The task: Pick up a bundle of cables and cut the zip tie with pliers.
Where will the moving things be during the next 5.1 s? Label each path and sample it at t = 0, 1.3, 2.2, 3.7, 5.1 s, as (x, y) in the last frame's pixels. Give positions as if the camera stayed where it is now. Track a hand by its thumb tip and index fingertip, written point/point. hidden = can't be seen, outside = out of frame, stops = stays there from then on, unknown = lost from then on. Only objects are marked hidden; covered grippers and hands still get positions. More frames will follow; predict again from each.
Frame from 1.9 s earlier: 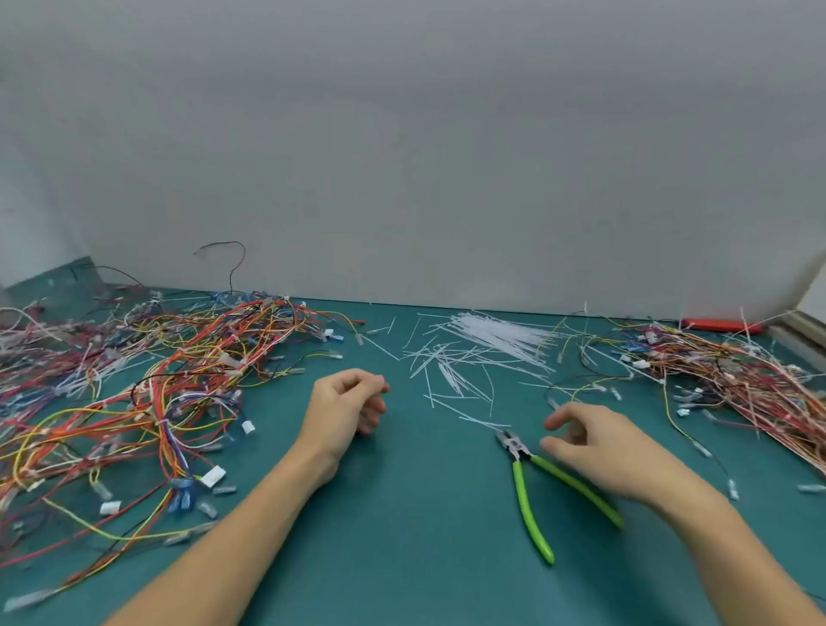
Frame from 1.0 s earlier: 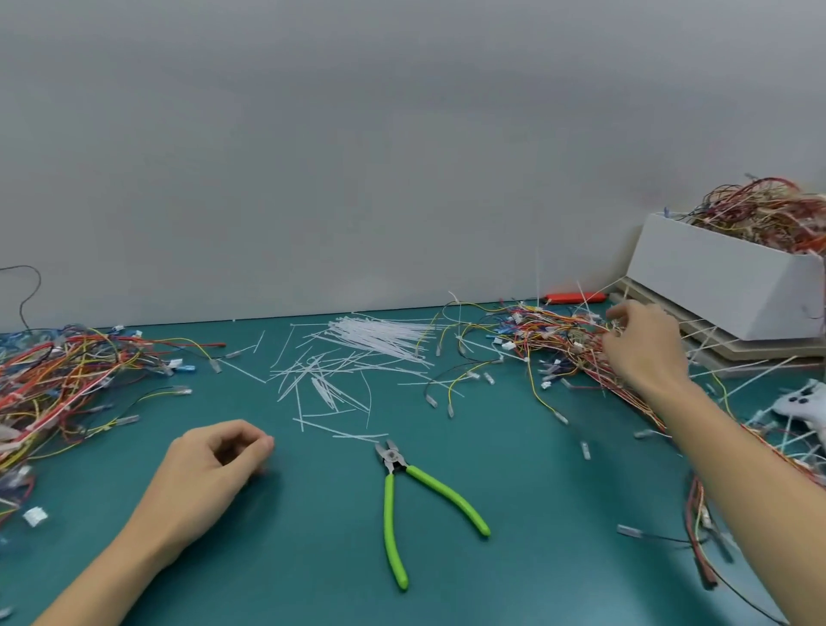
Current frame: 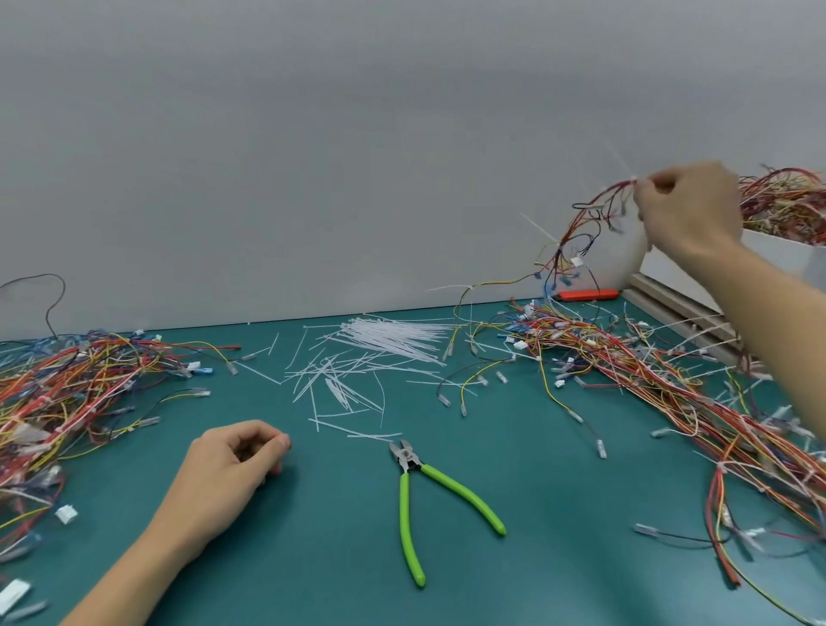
zip-tied multicolored cable bundle: (635, 185) (285, 315) (309, 316) (251, 406) (280, 385)
left hand: (285, 440)/(290, 443) (227, 408)/(287, 420) (287, 434)/(288, 413) (129, 358)/(146, 334) (178, 372)/(151, 323)
right hand: (641, 180)/(634, 200) (288, 287)/(277, 271) (320, 291)/(311, 273) (310, 415)/(287, 416) (260, 332)/(258, 348)

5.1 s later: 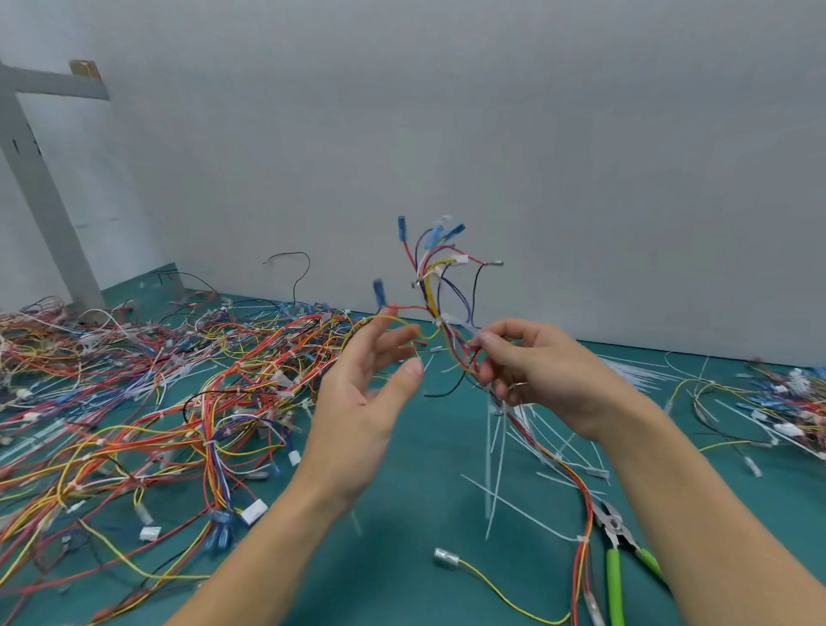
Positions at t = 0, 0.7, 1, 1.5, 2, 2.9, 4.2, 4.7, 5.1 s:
green-handled cutting pliers: (623, 555) (623, 555) (623, 555) (623, 555) (623, 555) outside (540, 487) (530, 486) (531, 490)
zip-tied multicolored cable bundle: (497, 400) (523, 387) (522, 387) (514, 409) (515, 428) (534, 427) (523, 425) stops
left hand: (417, 362)/(399, 310) (361, 326)/(371, 316) (370, 322)/(386, 311) (356, 330)/(373, 333) (414, 374)/(421, 398) (482, 437)/(482, 459) (481, 435)/(484, 434) (490, 442)/(480, 441) (489, 444)/(482, 445)
right hand: (479, 338)/(473, 354) (522, 349)/(515, 354) (524, 356)/(515, 360) (483, 365)/(478, 329) (633, 578)/(649, 547) outside/(804, 572) (533, 516)/(531, 478) (531, 507)/(515, 482) (532, 506)/(514, 497)

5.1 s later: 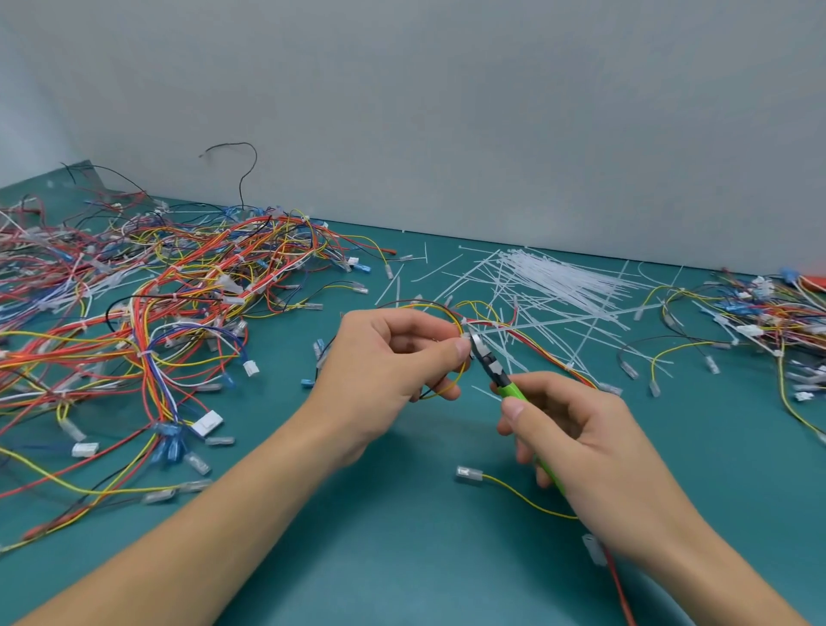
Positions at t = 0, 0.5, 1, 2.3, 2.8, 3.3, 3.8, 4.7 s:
green-handled cutting pliers: (510, 390) (508, 404) (563, 379) (581, 395) (553, 425) (565, 383) (578, 379) (649, 365)
zip-tied multicolored cable bundle: (503, 328) (507, 330) (500, 329) (480, 326) (488, 320) (508, 357) (527, 397) (569, 377)
left hand: (466, 345)/(458, 347) (463, 347)/(457, 349) (482, 388)/(481, 384) (382, 359)/(396, 344) (401, 338)/(384, 324) (434, 351)/(444, 350) (488, 384)/(477, 365) (630, 474)/(638, 473)
right hand: (510, 405)/(491, 397) (512, 398)/(484, 410) (537, 382)/(516, 379) (544, 430)/(526, 408) (521, 458)/(508, 434) (510, 392)/(521, 360) (521, 379)/(535, 368) (572, 356)/(588, 352)

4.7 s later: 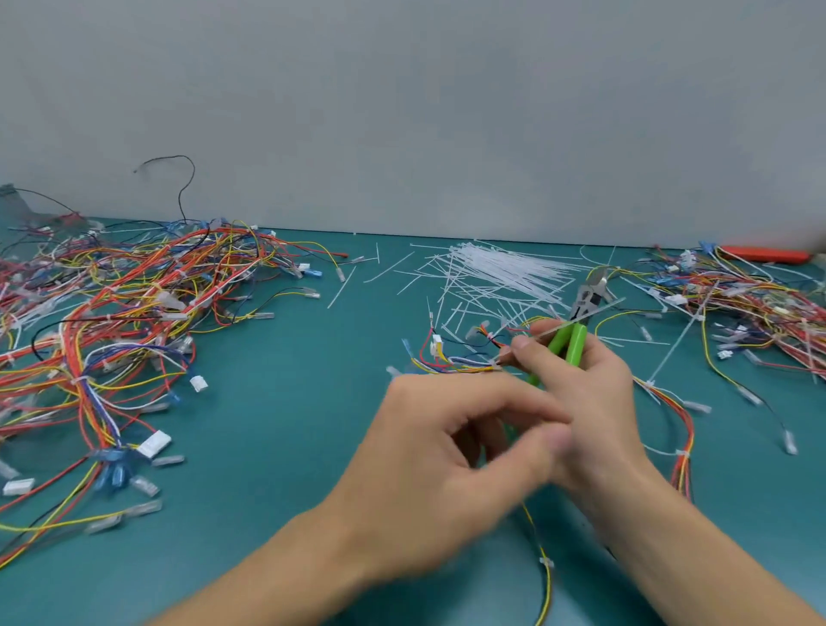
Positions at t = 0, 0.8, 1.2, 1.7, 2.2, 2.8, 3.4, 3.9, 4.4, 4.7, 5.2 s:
green-handled cutting pliers: (572, 339) (530, 353) (546, 338) (483, 370) (482, 375) (475, 379) (537, 350) (554, 341) (533, 345) (538, 352) (558, 348)
zip-tied multicolored cable bundle: (510, 359) (472, 354) (475, 363) (444, 346) (437, 347) (440, 361) (456, 361) (463, 364) (481, 387) (478, 384) (498, 389)
left hand: (551, 439)/(558, 437) (446, 351)/(447, 325) (463, 364)/(442, 337) (427, 328)/(421, 316) (428, 332)/(422, 321) (435, 342)/(430, 329) (407, 334)/(402, 324) (396, 336)/(375, 334) (469, 406)/(445, 337) (448, 390)/(454, 349) (456, 385)/(420, 470)
right hand: (512, 339)/(524, 333) (476, 353)/(490, 351) (503, 332)/(502, 324) (464, 375)/(459, 359) (460, 381)/(455, 367) (462, 380)/(457, 375) (529, 316)/(494, 331) (506, 342)/(521, 325) (495, 344)/(507, 330) (494, 347)/(510, 333) (511, 341)/(528, 327)

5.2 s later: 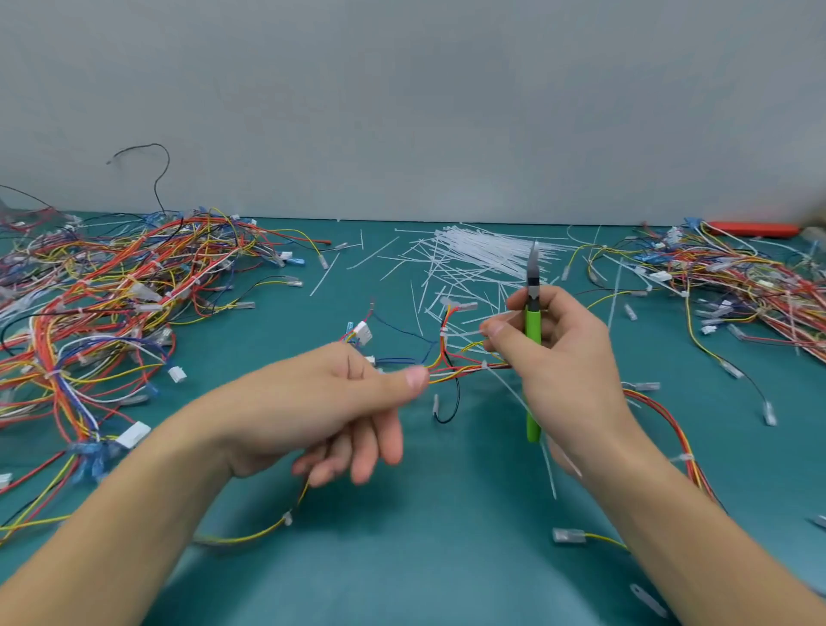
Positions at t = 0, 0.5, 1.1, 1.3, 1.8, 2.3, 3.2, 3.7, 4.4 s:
green-handled cutting pliers: (533, 327) (515, 331) (473, 357) (465, 365) (461, 374) (459, 373) (464, 370) (493, 345) (502, 350)
zip-tied multicolored cable bundle: (475, 369) (454, 378) (424, 354) (419, 354) (412, 344) (413, 349) (420, 355) (427, 346) (433, 345)
left hand: (426, 366)/(394, 452) (421, 353)/(431, 343) (396, 326)/(401, 321) (397, 327)/(401, 318) (402, 329)/(407, 318) (405, 332)/(409, 322) (409, 333)/(414, 327) (394, 322)/(400, 322) (405, 322)/(389, 324)
right hand: (487, 321)/(503, 306) (469, 330)/(484, 311) (440, 360)/(443, 357) (437, 370)/(428, 359) (438, 379)/(420, 350) (431, 371)/(410, 350) (436, 369)/(417, 357) (458, 348)/(453, 334) (469, 339)/(479, 361)

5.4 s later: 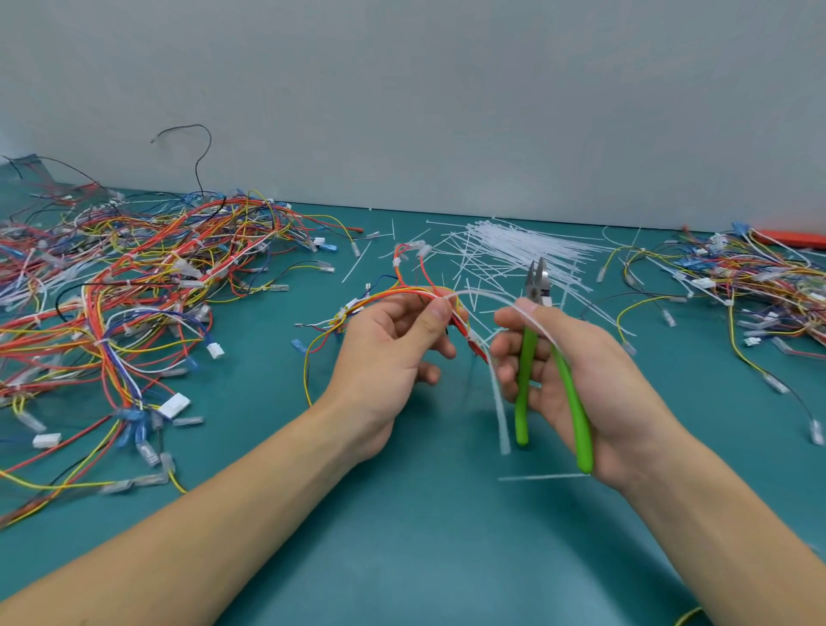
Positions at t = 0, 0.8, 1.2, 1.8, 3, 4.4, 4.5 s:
green-handled cutting pliers: (542, 346) (508, 360) (500, 357) (495, 359) (544, 350) (513, 369) (513, 369)
zip-tied multicolored cable bundle: (460, 323) (454, 324) (457, 326) (455, 335) (478, 342) (459, 333) (459, 333)
left hand: (445, 305)/(455, 306) (450, 313)/(449, 318) (456, 321)/(455, 326) (456, 325)/(454, 337) (481, 351)/(488, 350) (459, 319)/(457, 313) (461, 319)/(456, 314)
right hand: (511, 306)/(491, 321) (468, 350)/(478, 379) (470, 349)/(472, 380) (466, 351)/(476, 400) (500, 332)/(500, 340) (481, 369)/(489, 379) (477, 370)/(490, 384)

